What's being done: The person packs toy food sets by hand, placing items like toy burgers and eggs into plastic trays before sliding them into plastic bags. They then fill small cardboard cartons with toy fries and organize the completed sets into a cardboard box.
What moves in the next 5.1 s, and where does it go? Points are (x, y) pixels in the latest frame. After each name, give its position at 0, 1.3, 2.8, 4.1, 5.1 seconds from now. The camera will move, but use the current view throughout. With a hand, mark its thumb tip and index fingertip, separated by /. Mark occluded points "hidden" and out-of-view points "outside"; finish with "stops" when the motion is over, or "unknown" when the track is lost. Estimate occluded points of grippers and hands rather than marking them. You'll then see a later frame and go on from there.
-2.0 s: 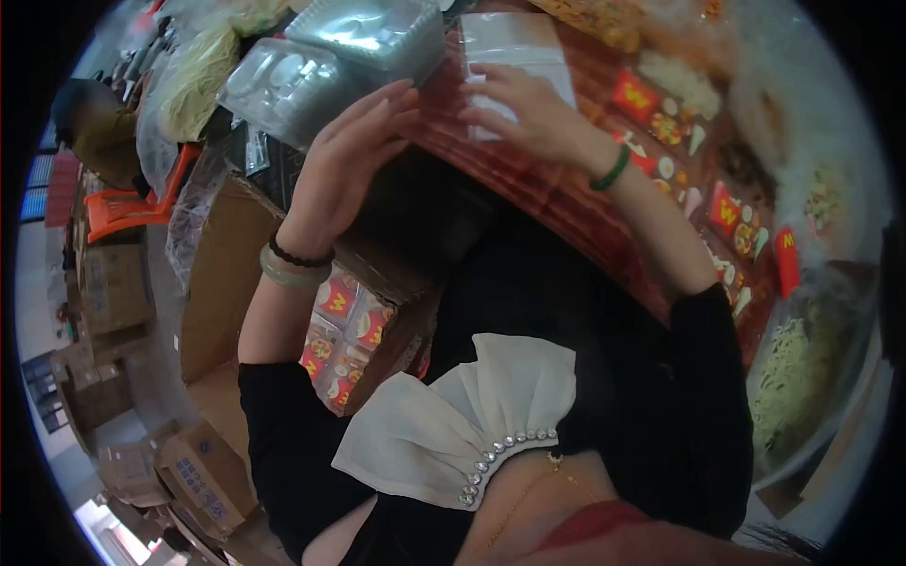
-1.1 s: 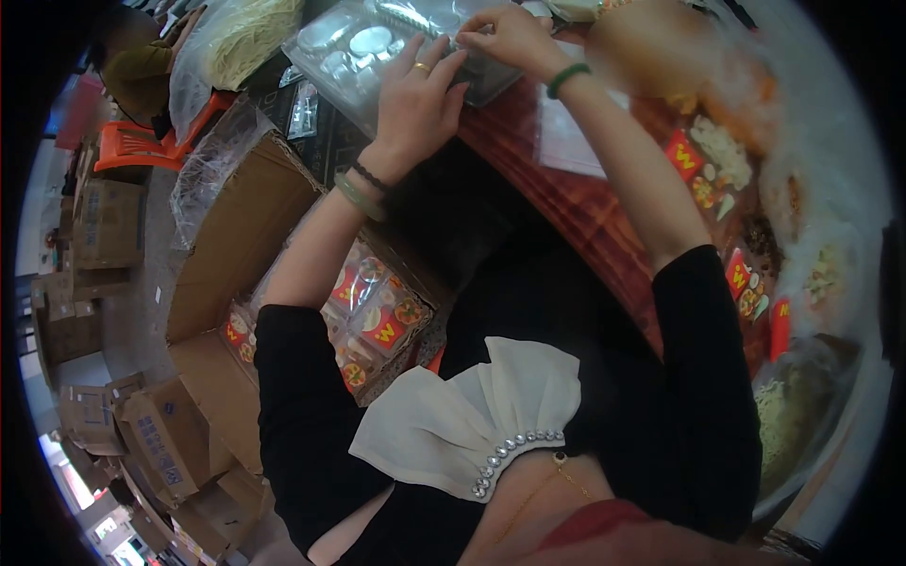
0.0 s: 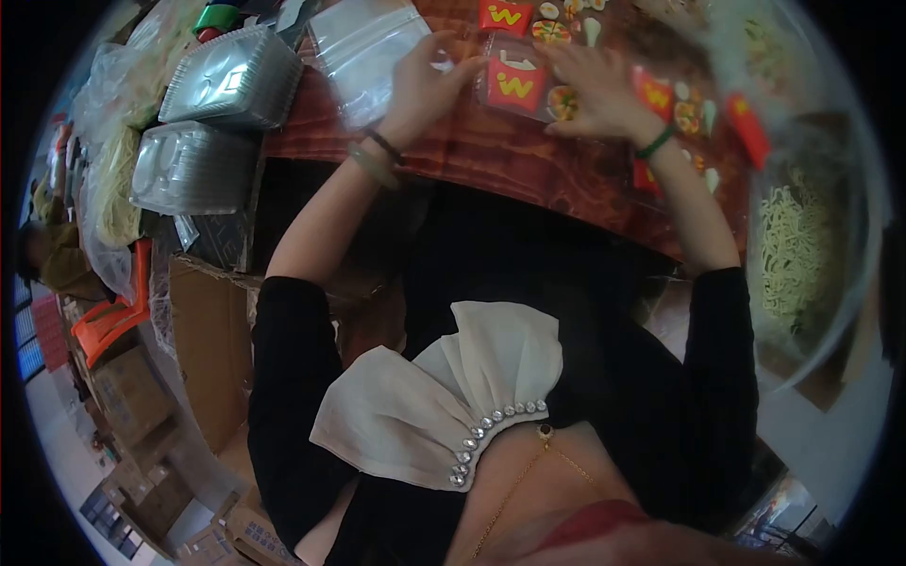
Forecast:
toy food tray with red fries carton: (544, 88) (506, 101) (490, 101) (475, 110) (498, 215)
clear plastic tray lid: (544, 85) (507, 99) (490, 98) (476, 110) (499, 214)
clear plastic bag: (371, 54) (381, 57) (383, 57) (444, 93) (502, 204)
left hand: (478, 64)/(453, 36) (408, 76)/(395, 74) (419, 78)/(414, 69) (462, 98)/(473, 73) (481, 105)/(494, 103)
right hand: (556, 124)/(541, 47) (528, 133)/(498, 67) (510, 130)/(471, 71) (544, 159)/(512, 108) (521, 98)/(519, 81)

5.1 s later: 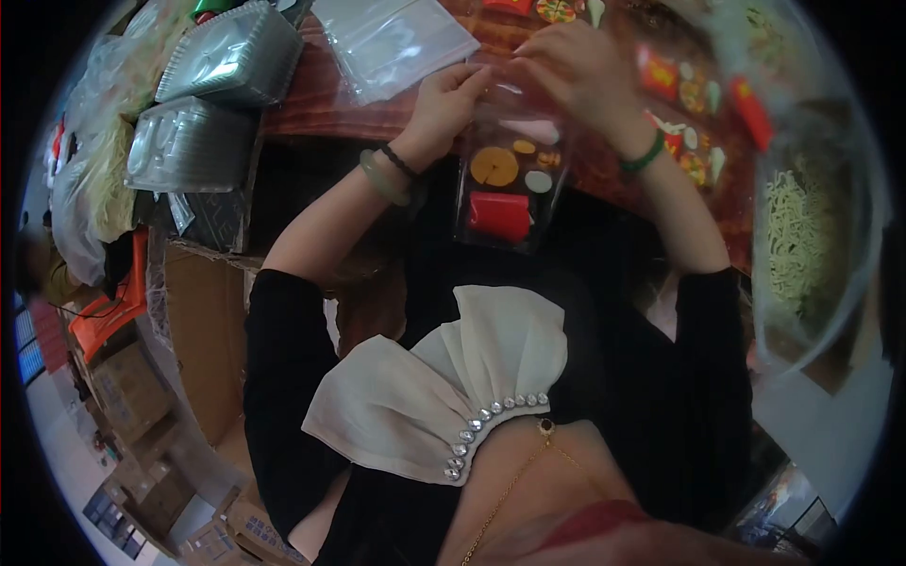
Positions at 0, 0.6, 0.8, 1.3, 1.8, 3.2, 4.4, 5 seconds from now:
toy food tray with red fries carton: (507, 180) (509, 172) (513, 174) (509, 183) (492, 182) (519, 210) stops
clear plastic tray lid: (507, 180) (509, 172) (513, 174) (509, 183) (492, 182) (519, 210) stops
clear plastic tray lid: hidden hidden hidden hidden (232, 47) (183, 76) outside outside
clear plastic bag: (510, 170) (512, 162) (513, 167) (506, 181) (492, 177) (522, 210) stops
left hand: (486, 74)/(498, 73) (481, 77)/(496, 73) (465, 77)/(481, 71) (440, 143)/(445, 127) (472, 182)/(475, 148) (328, 124)/(312, 96) outside (417, 73)/(403, 46)
right hand: (528, 64)/(525, 48) (578, 36)/(552, 19) (710, 70)/(682, 44) (577, 142)/(575, 150) (567, 146)/(566, 137) (211, 63)/(208, 59) (602, 6)/outside (548, 39)/outside

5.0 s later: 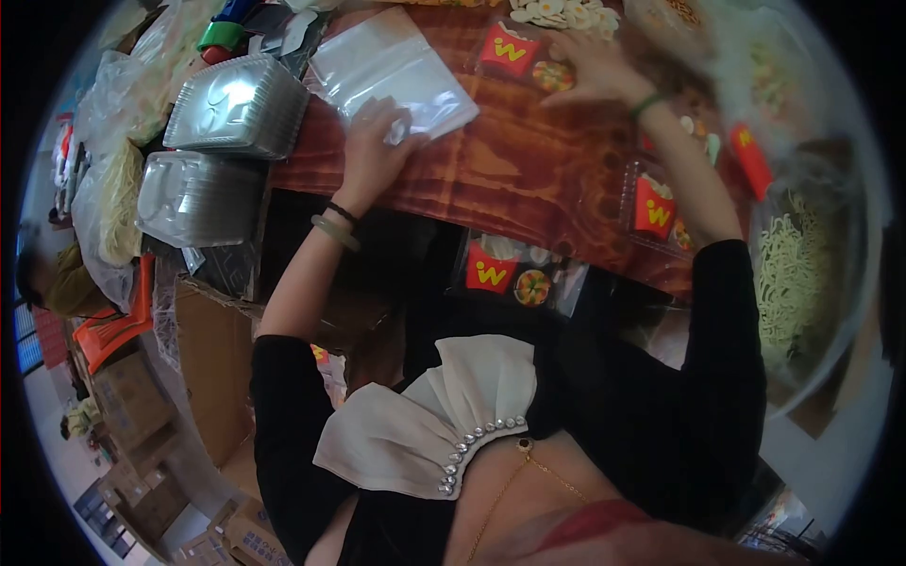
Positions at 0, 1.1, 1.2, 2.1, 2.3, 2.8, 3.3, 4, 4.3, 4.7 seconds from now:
toy food tray with red fries carton: (539, 62) (535, 69) (551, 82) (514, 125) (517, 118) (505, 120) (538, 187) (528, 256) (529, 254) (509, 238)
clear plastic tray lid: (539, 61) (533, 69) (549, 82) (512, 125) (515, 118) (504, 121) (515, 178) (528, 258) (528, 256) (509, 239)
clear plastic bag: (394, 78) (400, 83) (397, 85) (409, 98) (419, 92) (471, 105) (531, 186) (526, 248) (528, 247) (507, 226)
left hand: (421, 139)/(408, 110) (409, 106)/(402, 100) (408, 105)/(398, 99) (465, 125)/(468, 115) (446, 129)/(440, 124) (493, 118)/(497, 99) (591, 203)/(595, 181) (474, 181)/(484, 175) (480, 180)/(493, 175) (446, 176)/(459, 163)
right hand: (551, 100)/(547, 30) (531, 100)/(539, 37) (548, 118)/(548, 48) (521, 153)/(491, 87) (515, 149)/(505, 83) (564, 175)/(536, 113) (594, 153)/(599, 125) (467, 173)/(462, 161) (472, 167)/(473, 156) (628, 98)/(619, 92)

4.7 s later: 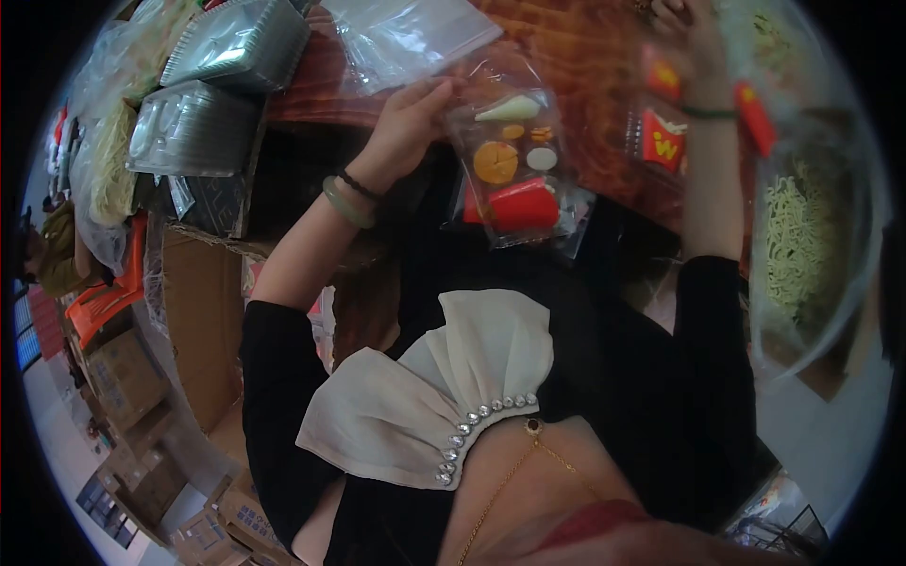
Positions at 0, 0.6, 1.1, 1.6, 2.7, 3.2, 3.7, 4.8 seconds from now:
toy food tray with red fries carton: (515, 164) (510, 193) (512, 197) (533, 196) (513, 213) stops
clear plastic tray lid: (515, 164) (510, 193) (512, 197) (533, 196) (513, 213) stops
clear plastic tray lid: hidden hidden hidden (209, 104) (165, 81) (166, 81) outside (696, 124)
clear plastic tray lid: hidden hidden hidden hidden hidden hidden (185, 59) (577, 39)
clear plastic bag: (512, 153) (509, 190) (512, 194) (530, 196) (513, 213) stops
left hand: (451, 89)/(464, 82) (472, 129)/(480, 118) (478, 163)/(489, 134) (543, 317)/(581, 311) (274, 86)/(246, 67) (246, 80)/(212, 65) (195, 35)/(102, 104) (567, 32)/(578, 24)
right hand: (635, 31)/(625, 26) (569, 158)/(566, 159) (577, 156)/(575, 146) (614, 149)/(546, 202) (215, 56)/(209, 55) (239, 46)/(240, 45) outside (703, 91)/(713, 50)

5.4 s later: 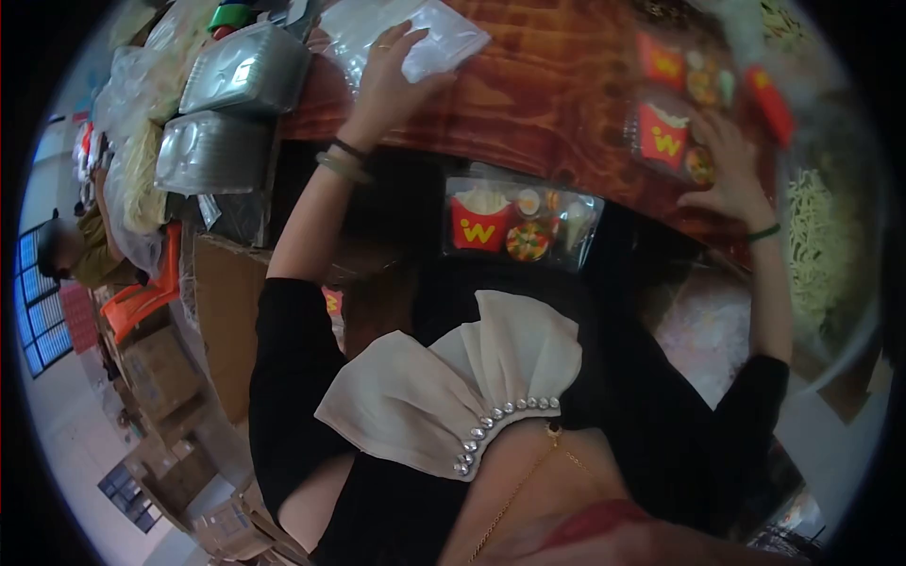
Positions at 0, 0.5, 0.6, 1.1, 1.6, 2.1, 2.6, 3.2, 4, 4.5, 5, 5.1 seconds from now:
toy food tray with red fries carton: (684, 146) (677, 151) (680, 150) (694, 154) (699, 154) (704, 156) (707, 162) (707, 159) (693, 155) (613, 113) (559, 82) (560, 82)
clear plastic tray lid: (684, 146) (677, 151) (680, 150) (700, 154) (711, 153) (717, 155) (718, 161) (719, 160) (701, 156) (614, 111) (554, 78) (555, 78)
clear plastic tray lid: hidden hidden hidden outside (699, 65) (694, 78) stops
left hand: (446, 78)/(424, 31) (372, 102)/(436, 37) (381, 96)/(440, 31) (508, 25)/outside (726, 102)/(760, 69) (684, 91)/(711, 56) (652, 175)/(695, 143) (652, 175)/(693, 132) (601, 144)/(615, 113) (452, 59)/(434, 40) (439, 35)/(423, 25) (449, 35)/(431, 23)
right hand: (689, 199)/(691, 116) (666, 193)/(680, 112) (667, 192)/(686, 115) (672, 194)/(698, 121) (667, 193)/(693, 122) (675, 189)/(705, 122) (699, 179)/(729, 124) (695, 184)/(727, 130) (667, 188)/(687, 124) (596, 150)/(622, 80) (552, 123)/(569, 50) (553, 123)/(570, 50)

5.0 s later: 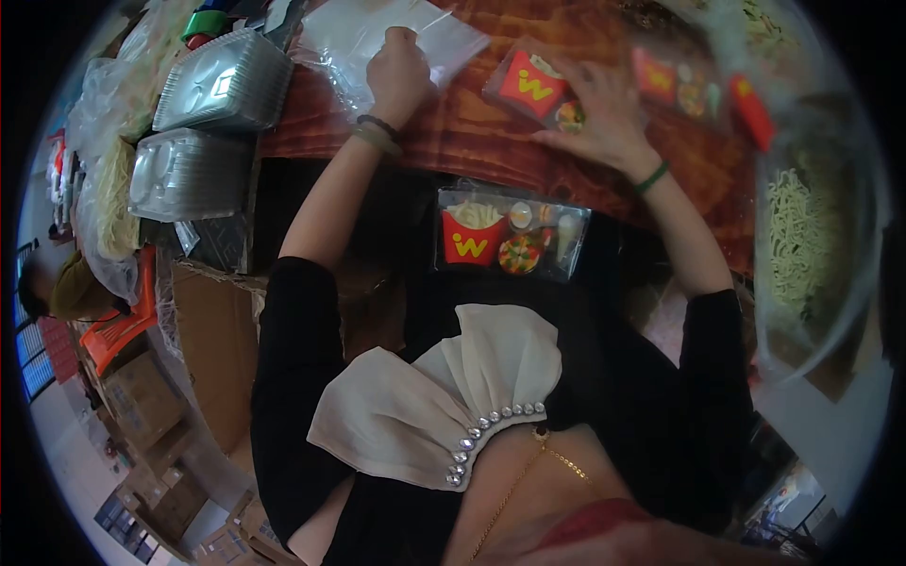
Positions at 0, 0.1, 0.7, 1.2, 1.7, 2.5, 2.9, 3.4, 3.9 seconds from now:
toy food tray with red fries carton: (556, 99) (558, 99) (553, 99) (514, 86) (510, 78) (505, 74) (507, 74) (496, 79) (467, 57)
clear plastic tray lid: (556, 98) (558, 98) (553, 98) (514, 84) (510, 78) (505, 74) (507, 74) (496, 79) (467, 57)
clear plastic bag: (396, 45) (396, 46) (401, 48) (397, 51) (400, 48) (445, 53) (477, 61) (479, 69) (457, 62)
left hand: (426, 44)/(409, 33) (438, 45)/(419, 31) (440, 58)/(428, 52) (440, 59)/(431, 44) (457, 60)/(456, 46) (489, 68)/(496, 44) (511, 71)/(514, 40) (508, 87)/(518, 60) (591, 101)/(604, 81)
right hand: (543, 136)/(561, 63) (544, 136)/(563, 62) (554, 135)/(552, 59) (527, 115)/(502, 52) (517, 106)/(500, 38) (568, 129)/(547, 68) (574, 125)/(561, 93) (565, 125)/(556, 106) (582, 57)/(589, 24)

